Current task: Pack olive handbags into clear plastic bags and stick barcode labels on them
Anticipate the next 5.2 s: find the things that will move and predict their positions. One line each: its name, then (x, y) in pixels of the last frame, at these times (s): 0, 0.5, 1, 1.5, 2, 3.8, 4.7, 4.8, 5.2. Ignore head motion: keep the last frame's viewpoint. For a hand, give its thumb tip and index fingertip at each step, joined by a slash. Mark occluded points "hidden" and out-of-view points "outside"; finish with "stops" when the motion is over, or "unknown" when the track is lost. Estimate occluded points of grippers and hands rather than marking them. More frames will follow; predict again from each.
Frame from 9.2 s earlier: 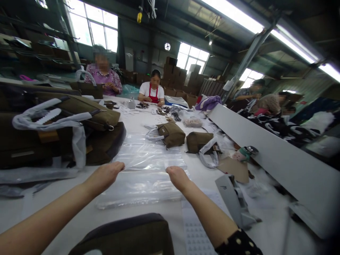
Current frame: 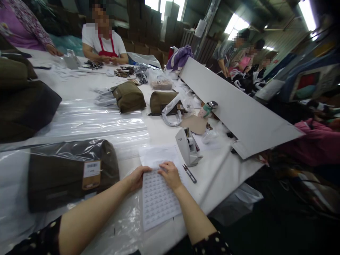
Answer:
olive handbag with barcode tag: (61, 174) (61, 174) (61, 174) (61, 174) (61, 174) (61, 174) (29, 214) (10, 221) (15, 180)
clear plastic bag: (66, 195) (66, 195) (66, 195) (66, 195) (66, 195) (27, 224) outside outside outside
sheet of barcode labels: (161, 188) (157, 191) (152, 199) (150, 202) (130, 216) stops
right hand: (159, 171)/(159, 165) (154, 176)/(154, 177) (150, 180)/(150, 178) (146, 182)/(145, 181) (141, 176)/(143, 178) outside (80, 159)/(95, 148) (71, 156)/(89, 139) (52, 28)/(49, 49)

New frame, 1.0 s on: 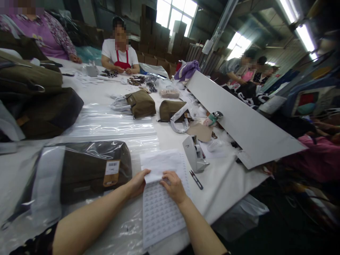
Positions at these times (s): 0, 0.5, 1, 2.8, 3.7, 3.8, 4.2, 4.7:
olive handbag with barcode tag: (80, 174) (80, 174) (80, 174) (80, 174) (58, 204) (45, 208) (50, 173) (71, 173)
clear plastic bag: (80, 193) (80, 193) (80, 193) (53, 214) (7, 206) outside outside (65, 196)
sheet of barcode labels: (164, 200) (161, 202) (147, 212) stops
left hand: (153, 173)/(158, 173) (149, 174)/(154, 174) (140, 184)/(143, 176) outside unknown
right hand: (162, 182)/(162, 180) (158, 184)/(158, 182) (157, 176)/(158, 178) outside (128, 155)/(133, 147) (129, 151)/(134, 140) (120, 63)/(115, 75) (126, 194)/(129, 198)

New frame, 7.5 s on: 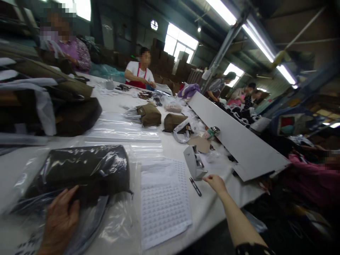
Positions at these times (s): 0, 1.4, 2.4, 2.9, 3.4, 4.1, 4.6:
olive handbag with barcode tag: (82, 174) (87, 171) (72, 179) (60, 195) stops
clear plastic bag: hidden (86, 185) (73, 196) (73, 202) (58, 217) (55, 216) (54, 215)
right hand: (202, 176)/(207, 180) (122, 198)/(117, 204) (121, 204)/(120, 202) (116, 208)/(112, 212) (91, 219)/(100, 225) (90, 234)/(101, 225) (103, 212)/(108, 224)

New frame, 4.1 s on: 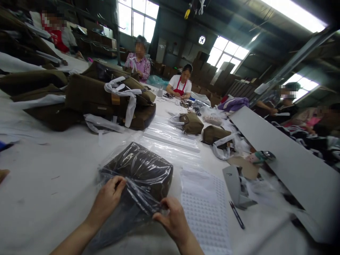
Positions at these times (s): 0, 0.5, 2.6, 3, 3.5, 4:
olive handbag with barcode tag: (139, 172) (139, 172) (139, 172) (139, 172) (136, 180) (148, 163)
clear plastic bag: (135, 186) (135, 185) (136, 181) (133, 185) (133, 188) (146, 167)
left hand: (126, 180)/(125, 184) (117, 184)/(114, 180) (133, 191)/(129, 176) (130, 196)/(120, 180) (117, 195)/(115, 180) (105, 166)/(117, 167)
right hand: (154, 211)/(159, 207) (160, 198)/(162, 210) (236, 190)/(238, 197) (120, 192)/(127, 185) (152, 159)/(155, 149) (151, 189)/(148, 182)

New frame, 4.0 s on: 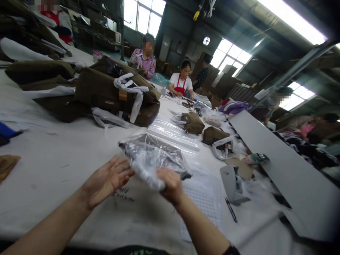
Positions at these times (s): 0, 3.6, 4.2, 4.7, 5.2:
olive handbag with wrapped handles: (135, 85) (128, 129) (150, 177) (147, 185) (148, 187)
left hand: (118, 157)/(127, 159) (168, 71)/(163, 76) unknown

